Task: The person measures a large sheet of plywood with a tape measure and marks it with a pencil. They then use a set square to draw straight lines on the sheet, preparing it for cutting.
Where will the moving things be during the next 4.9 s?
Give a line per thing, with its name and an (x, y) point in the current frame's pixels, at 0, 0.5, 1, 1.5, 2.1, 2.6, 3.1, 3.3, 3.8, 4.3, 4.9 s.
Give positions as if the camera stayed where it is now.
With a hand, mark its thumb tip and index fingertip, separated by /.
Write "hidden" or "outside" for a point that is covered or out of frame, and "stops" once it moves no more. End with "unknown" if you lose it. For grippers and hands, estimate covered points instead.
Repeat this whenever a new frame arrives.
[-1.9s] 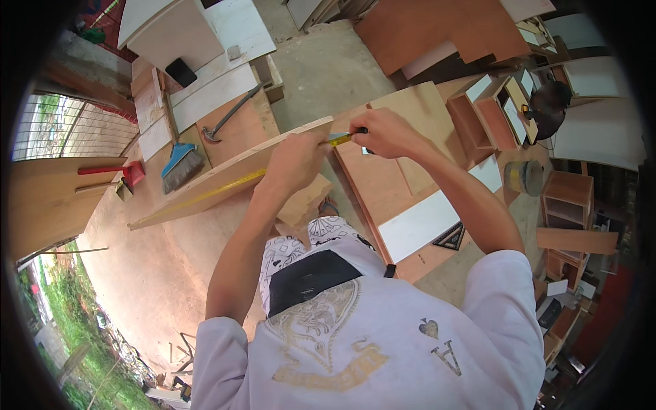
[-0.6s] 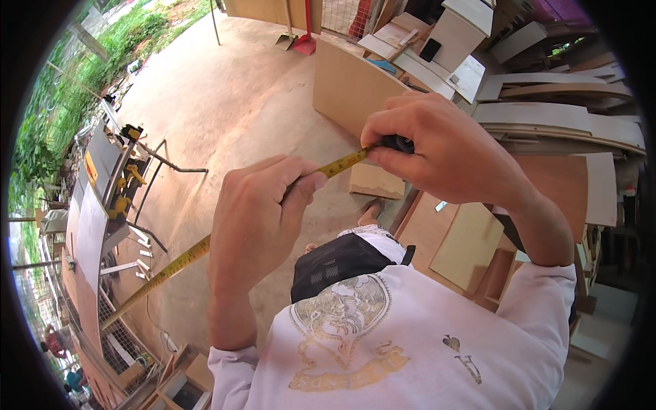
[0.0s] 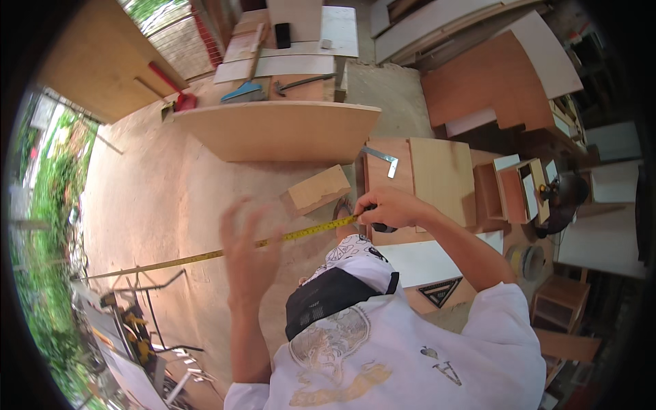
tape measure with yellow blade: (373, 217) (416, 164) (431, 106) hidden (334, 40) (369, 75) (401, 117) (398, 129) (392, 143) (389, 141) (387, 141)
left hand: (278, 230)/(267, 209) (193, 189)/(170, 207) (331, 140)/(349, 154) (248, 146)/(252, 144) (157, 140)/(162, 135) (166, 129)/(168, 131) (156, 133)/(157, 135) (156, 128)/(157, 132) (154, 124)/(152, 133) (154, 125)/(153, 130) (159, 119)/(157, 126)
right hand: (361, 222)/(362, 220) (406, 164)/(406, 165) (396, 73)/(398, 70) unknown

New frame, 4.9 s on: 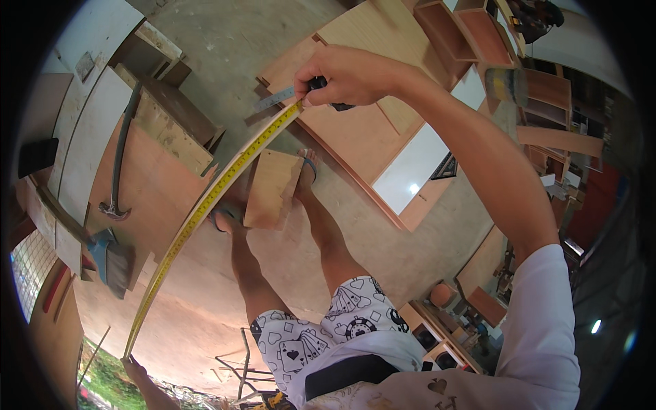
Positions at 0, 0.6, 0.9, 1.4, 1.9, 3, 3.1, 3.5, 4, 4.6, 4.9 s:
tape measure with yellow blade: (320, 86) (313, 103) (315, 107) (314, 105) (313, 107) (312, 106) (309, 105) (307, 104) (311, 102) (337, 92) (397, 106)
left hand: (115, 352)/(118, 349) (122, 349)/(117, 353) (126, 354)/(122, 360) (124, 346)/(125, 349) (117, 354)/(124, 353) (124, 355)/(126, 350) (124, 356)/(126, 350) (124, 356)/(125, 350) (123, 352)/(125, 348) (124, 359)/(122, 356) (137, 371)/(134, 366)
right hand: (307, 100)/(309, 99) (309, 104)/(313, 103) (310, 102)/(307, 101) (307, 103)/(300, 101) (306, 101)/(301, 100) (303, 105)/(304, 104) (302, 105)/(304, 104) (306, 103)/(303, 104) (306, 102)/(299, 102) (329, 103)/(327, 98) (383, 121)/(385, 112)

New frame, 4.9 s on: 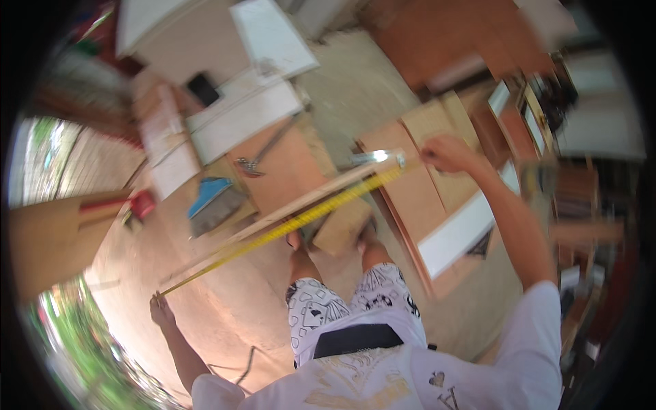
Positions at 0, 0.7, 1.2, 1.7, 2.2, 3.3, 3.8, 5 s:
tape measure with yellow blade: (433, 159) (413, 356) outside outside outside outside outside outside
left hand: (153, 298)/(152, 294) outside outside outside outside (344, 403)/(343, 399) (346, 402)/(342, 399) outside
right hand: (425, 161)/(427, 159) (462, 212)/(450, 206) (293, 408)/(286, 401) outside outside outside outside outside

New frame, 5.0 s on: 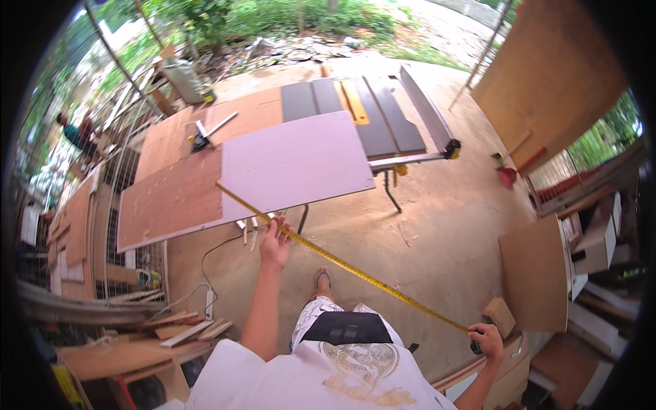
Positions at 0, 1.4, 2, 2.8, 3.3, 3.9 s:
tape measure with yellow blade: (477, 342) (415, 354) (385, 310) (300, 304) (256, 298) (214, 245)
left hand: (269, 221)/(275, 218) (401, 294)/(400, 292) (393, 305)/(393, 287) (301, 296)/(312, 296) (256, 289)/(266, 295) (220, 248)/(222, 251)
right hand: (470, 336)/(471, 332) (415, 340)/(412, 339) (393, 290)/(390, 286) (315, 287)/(314, 290) (280, 279)/(282, 284) (245, 235)/(251, 229)

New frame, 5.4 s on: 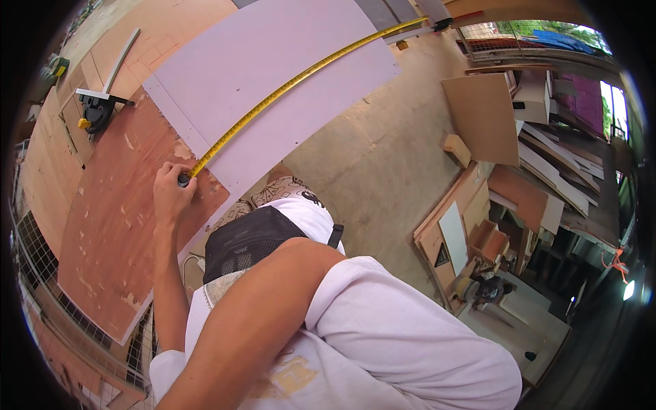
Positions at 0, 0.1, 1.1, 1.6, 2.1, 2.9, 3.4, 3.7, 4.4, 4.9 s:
tape measure with yellow blade: (184, 178) (192, 170) (196, 159) (200, 154) (204, 152) stops
green pencil: hidden hidden (242, 106) (256, 110) stops
left hand: (193, 180)/(188, 170) (199, 173)/(195, 161) (214, 169)/(217, 146) (219, 172)/(219, 140) (222, 164)/(222, 136) (221, 154)/(222, 136) stops

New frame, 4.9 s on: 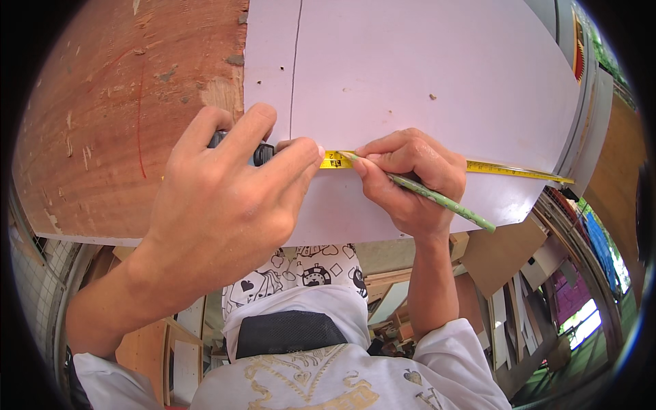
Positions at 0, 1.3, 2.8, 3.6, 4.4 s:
tape measure with yellow blade: (255, 152) (250, 155) (74, 212) (58, 272) (67, 230)
green pencil: (419, 189) (417, 193) (505, 253) hidden hidden
left hand: (277, 191)/(304, 151) (274, 194)/(303, 153) (84, 212)/(85, 192) (77, 233)/(76, 221) (90, 225)/(89, 214)
right hand: (356, 163)/(379, 171) (353, 162)/(379, 174) (492, 241)/(484, 243) (520, 202)/(522, 196) (522, 210)/(516, 204)

